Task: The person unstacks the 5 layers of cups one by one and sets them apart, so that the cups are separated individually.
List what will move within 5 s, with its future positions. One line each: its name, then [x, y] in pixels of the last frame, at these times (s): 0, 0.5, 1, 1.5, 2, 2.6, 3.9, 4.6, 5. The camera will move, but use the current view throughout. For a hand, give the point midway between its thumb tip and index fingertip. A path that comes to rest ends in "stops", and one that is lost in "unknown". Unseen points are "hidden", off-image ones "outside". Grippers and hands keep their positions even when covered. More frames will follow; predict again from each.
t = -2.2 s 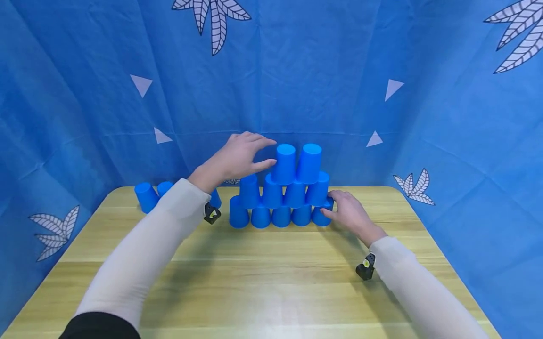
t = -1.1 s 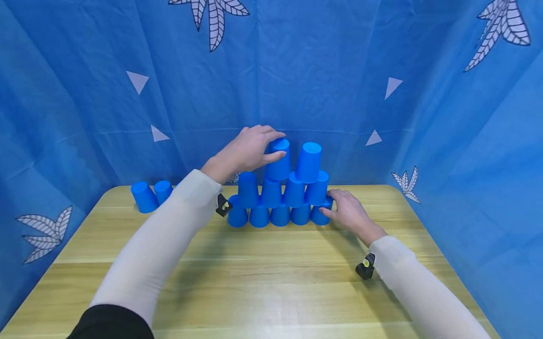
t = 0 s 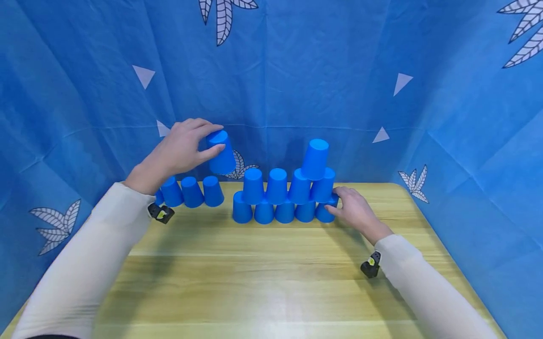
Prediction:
blue plastic cup: [221, 153] [195, 165] [167, 184] [151, 199] [134, 209] [129, 200] [131, 192] [133, 193] [134, 197]
left hand: [225, 139] [196, 150] [169, 169] [153, 187] [137, 195] [129, 187] [131, 183] [135, 179] [150, 173]

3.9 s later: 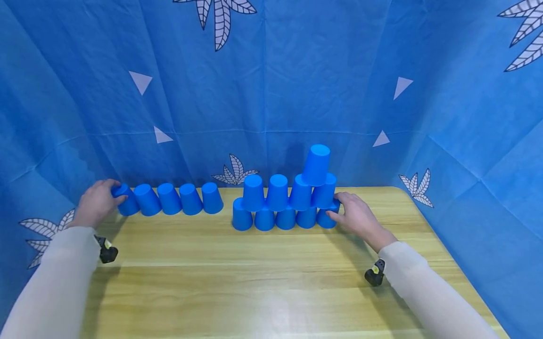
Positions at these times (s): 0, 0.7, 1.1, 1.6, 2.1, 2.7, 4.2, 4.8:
left hand: [127, 190] [131, 186] [147, 180] [175, 172] [209, 167] [258, 161] [329, 151] [324, 150]

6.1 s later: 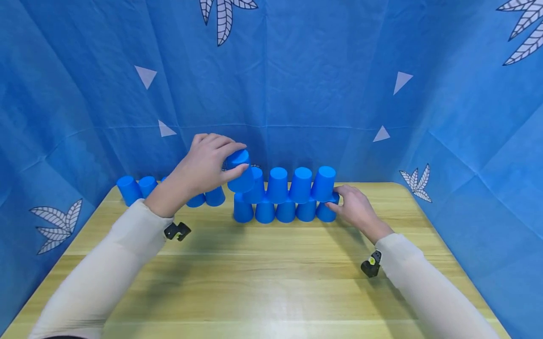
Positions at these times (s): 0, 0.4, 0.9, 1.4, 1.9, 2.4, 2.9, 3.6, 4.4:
blue plastic cup: [239, 171] [212, 186] [187, 198] [167, 207] [145, 211] [131, 211] [118, 211] [109, 213] [109, 213]
left hand: [249, 158] [220, 171] [194, 184] [171, 194] [149, 197] [132, 196] [118, 197] [131, 188] [186, 182]

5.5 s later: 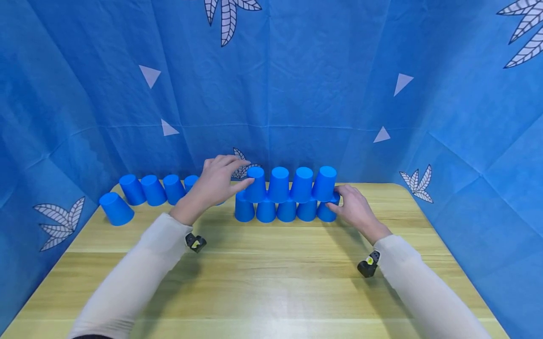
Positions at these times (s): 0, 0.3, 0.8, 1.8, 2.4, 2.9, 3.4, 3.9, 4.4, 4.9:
blue plastic cup: [256, 186] [256, 185] [256, 185] [218, 188] [187, 199] [168, 205] [150, 208] [141, 208] stops
left hand: [253, 173] [260, 172] [263, 173] [226, 176] [196, 184] [174, 190] [154, 194] [145, 195] [152, 189] [182, 186]

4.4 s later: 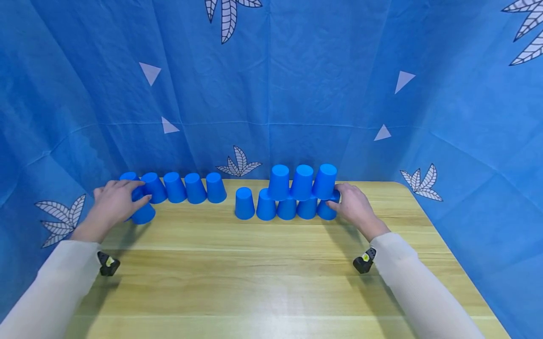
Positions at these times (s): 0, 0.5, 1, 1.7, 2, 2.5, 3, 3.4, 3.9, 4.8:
blue plastic cup: [279, 183] [279, 183] [279, 183] [279, 183] [279, 183] [280, 183] [274, 184] [260, 187] [237, 192] [191, 201]
left hand: [152, 189] [182, 185] [215, 182] [263, 176] [277, 174] [288, 172] [283, 172] [270, 175] [246, 180] [195, 187]

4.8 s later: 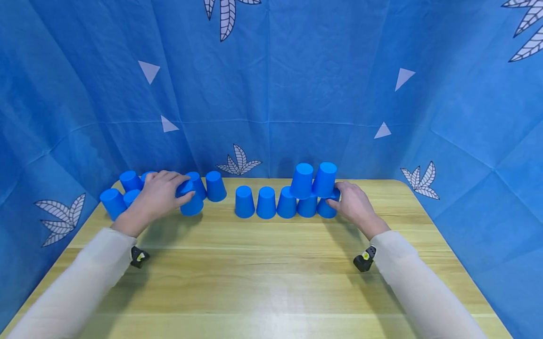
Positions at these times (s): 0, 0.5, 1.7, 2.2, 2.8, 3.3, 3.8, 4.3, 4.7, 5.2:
blue plastic cup: [190, 199] [170, 204] [161, 203] stops
blue plastic cup: [302, 181] [302, 181] [302, 181] [302, 181] [302, 181] [302, 181] [302, 182] [302, 182] [298, 181] [275, 185]
left hand: [195, 186] [175, 190] [182, 184] [218, 180] [259, 176] [289, 174] [309, 169] [312, 170] [307, 168] [283, 172]

